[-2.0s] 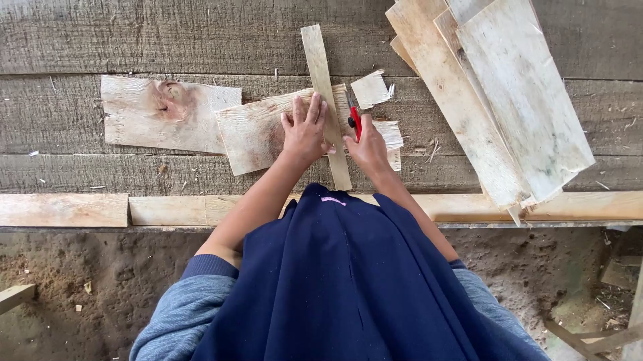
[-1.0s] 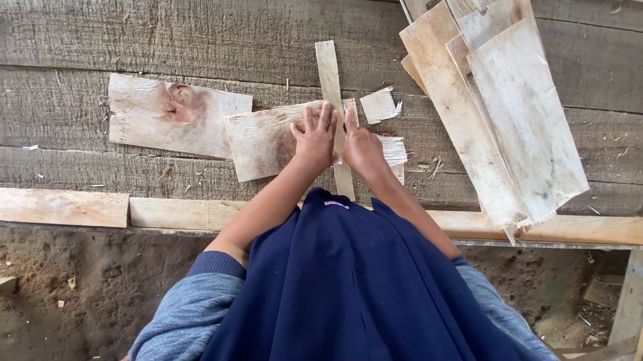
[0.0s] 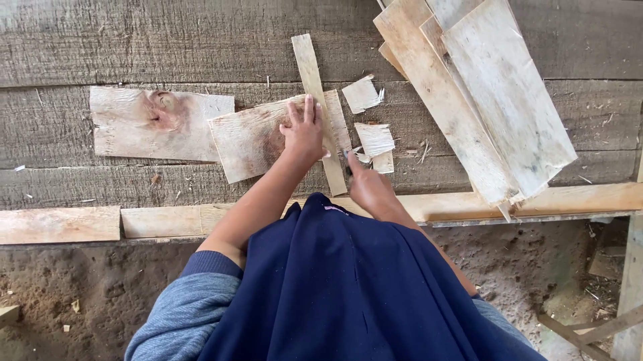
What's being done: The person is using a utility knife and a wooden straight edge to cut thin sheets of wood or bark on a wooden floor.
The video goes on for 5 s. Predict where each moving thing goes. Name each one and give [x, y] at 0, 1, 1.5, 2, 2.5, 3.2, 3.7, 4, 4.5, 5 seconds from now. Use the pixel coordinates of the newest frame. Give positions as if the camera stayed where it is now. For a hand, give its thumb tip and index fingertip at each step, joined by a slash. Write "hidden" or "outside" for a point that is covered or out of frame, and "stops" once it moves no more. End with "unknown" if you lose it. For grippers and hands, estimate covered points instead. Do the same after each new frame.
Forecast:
red utility knife: [349, 166] [336, 144] [344, 176] [332, 118] [333, 125] [344, 171] [343, 131] [330, 116] [335, 140] [345, 175]
right hand: [356, 180]/[351, 152] [345, 155]/[341, 128] [354, 194]/[347, 165] [334, 126]/[333, 99] [337, 134]/[336, 110] [354, 187]/[345, 159] [349, 143]/[348, 114] [332, 126]/[331, 97] [345, 155]/[339, 125] [355, 193]/[350, 165]

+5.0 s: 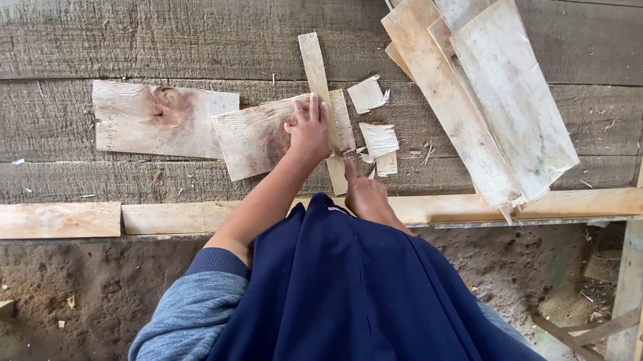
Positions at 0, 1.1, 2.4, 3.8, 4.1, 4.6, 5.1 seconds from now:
red utility knife: [347, 172] [336, 130] [333, 109] [403, 170] [391, 146] stops
right hand: [357, 191]/[352, 162] [344, 145]/[340, 117] [338, 121]/[335, 92] [373, 139]/[378, 120] [336, 143]/[352, 133] [334, 138]/[343, 135] [343, 118]/[351, 110]

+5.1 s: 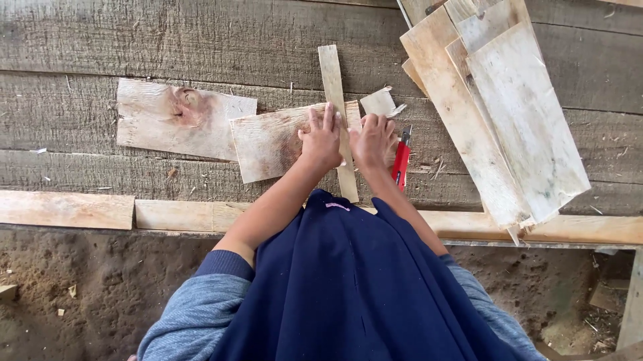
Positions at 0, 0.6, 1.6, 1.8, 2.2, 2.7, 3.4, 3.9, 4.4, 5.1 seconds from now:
red utility knife: [402, 160] [402, 160] [407, 149] [417, 148] [359, 117] [354, 130] [362, 184] [361, 161] [361, 143] [376, 155]
wooden straight edge: [339, 123] [335, 126] [374, 135] [381, 138] [365, 135] [355, 131] [359, 136] [372, 146] [373, 130] [377, 172]
short wood sheet with dark knot: [293, 141] [292, 143] [283, 140] [285, 140] [284, 140] [283, 141] [282, 139] [291, 138] [304, 133] [307, 109]
small ridged wood offcut strip: [354, 116] [352, 108] [404, 132] stops
left hand: [341, 161]/[337, 116] [343, 163]/[336, 116] [342, 160]/[336, 112] [345, 159]/[337, 111] [343, 159]/[336, 112] [340, 158]/[337, 112] [343, 158]/[336, 110] [342, 154]/[335, 113] [331, 162]/[331, 121] [361, 160]/[366, 152]
right hand: [354, 130]/[362, 123] [349, 112]/[357, 106] [394, 159]/[410, 143] [405, 157]/[415, 140] [359, 135]/[358, 108] [358, 144]/[356, 119] [368, 200]/[365, 174] [345, 181]/[364, 166] [358, 152]/[363, 146] [365, 151]/[371, 147]

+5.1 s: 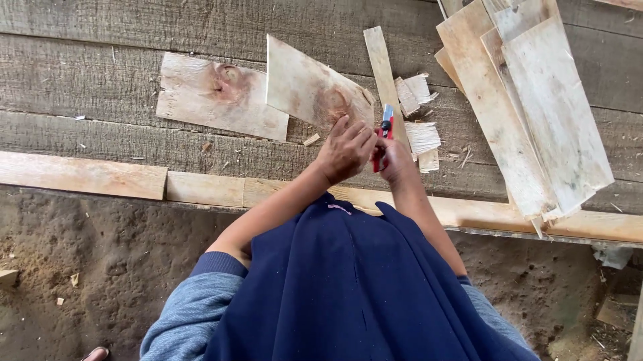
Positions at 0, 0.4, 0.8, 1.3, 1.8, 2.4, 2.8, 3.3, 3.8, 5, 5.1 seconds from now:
red utility knife: [383, 137] [353, 123] [334, 138] [388, 119] [389, 115] [452, 129] [493, 134] [514, 129] [466, 130] [373, 135] [359, 144]
wooden straight edge: [387, 95] [387, 95] [387, 95] [387, 95] [408, 97] [387, 97] [387, 97] [387, 97] [387, 97] [376, 85] [358, 92]
short wood sheet with dark knot: [318, 90] [266, 101] [275, 103] [274, 110] [220, 95] stops
long pale wood sheet: [557, 114] [557, 114] [557, 114] [557, 114] [557, 114] [557, 114] [557, 114] [593, 122] [524, 115] [301, 111] [298, 113]
left hand: [368, 144]/[373, 136] [342, 138]/[351, 132] [321, 138]/[316, 114] [311, 146]/[319, 117] [340, 151]/[345, 127] [429, 147]/[438, 135] [475, 137]/[482, 130] [485, 139]/[488, 131] [439, 159]/[437, 141] [342, 130]/[340, 134] [336, 127]/[338, 113]
right hand: [371, 137]/[377, 134] [340, 125]/[345, 125] [330, 150]/[334, 133] [383, 122]/[389, 120] [384, 126]/[398, 124] [453, 141]/[461, 135] [488, 140]/[508, 133] [513, 135]/[531, 129] [478, 120]/[476, 107] [371, 141]/[386, 119] [358, 151]/[372, 125]

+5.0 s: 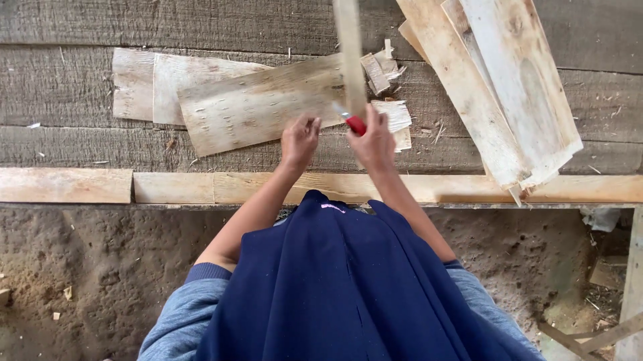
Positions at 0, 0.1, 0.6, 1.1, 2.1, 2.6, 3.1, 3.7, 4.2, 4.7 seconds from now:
red utility knife: [354, 122] [340, 133] [336, 140] [348, 114] [387, 99] [383, 101] [347, 89] [330, 95] [331, 107] [341, 146]
wooden straight edge: [353, 70] [334, 79] [328, 99] [326, 100] [327, 104] stops
long pale wood sheet: [273, 103] [269, 107] [261, 112] [259, 110] [261, 111] [262, 110] [258, 114] stops
left hand: [322, 119]/[320, 123] [315, 117]/[316, 102] [334, 123]/[327, 94] [331, 128]/[324, 93] stops
right hand: [352, 129]/[366, 105] [340, 140]/[352, 112] [334, 148]/[344, 121] [352, 128]/[353, 113] [378, 98]/[380, 98] [373, 102]/[377, 101] [351, 102]/[354, 77] [331, 102]/[331, 73] [336, 118]/[334, 87] [346, 157]/[345, 130]

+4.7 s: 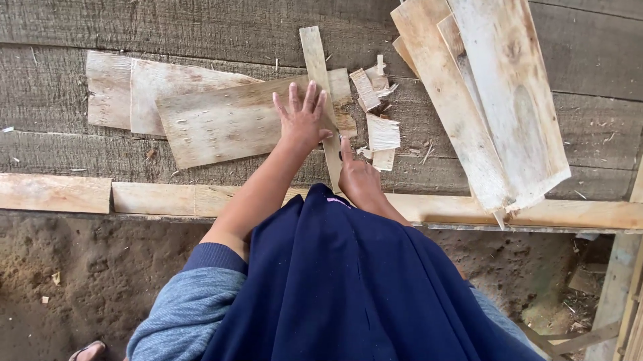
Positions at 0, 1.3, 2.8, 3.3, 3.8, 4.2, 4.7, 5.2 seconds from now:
red utility knife: [342, 154] [332, 102] [355, 135] [331, 100] [336, 116] [342, 143] [347, 171] [338, 104]
right hand: [346, 166]/[347, 138] [333, 112]/[332, 80] [361, 145]/[363, 115] [336, 108]/[336, 77] [339, 127]/[338, 96] [351, 155]/[345, 123] [353, 185]/[347, 155] [340, 113]/[338, 80]

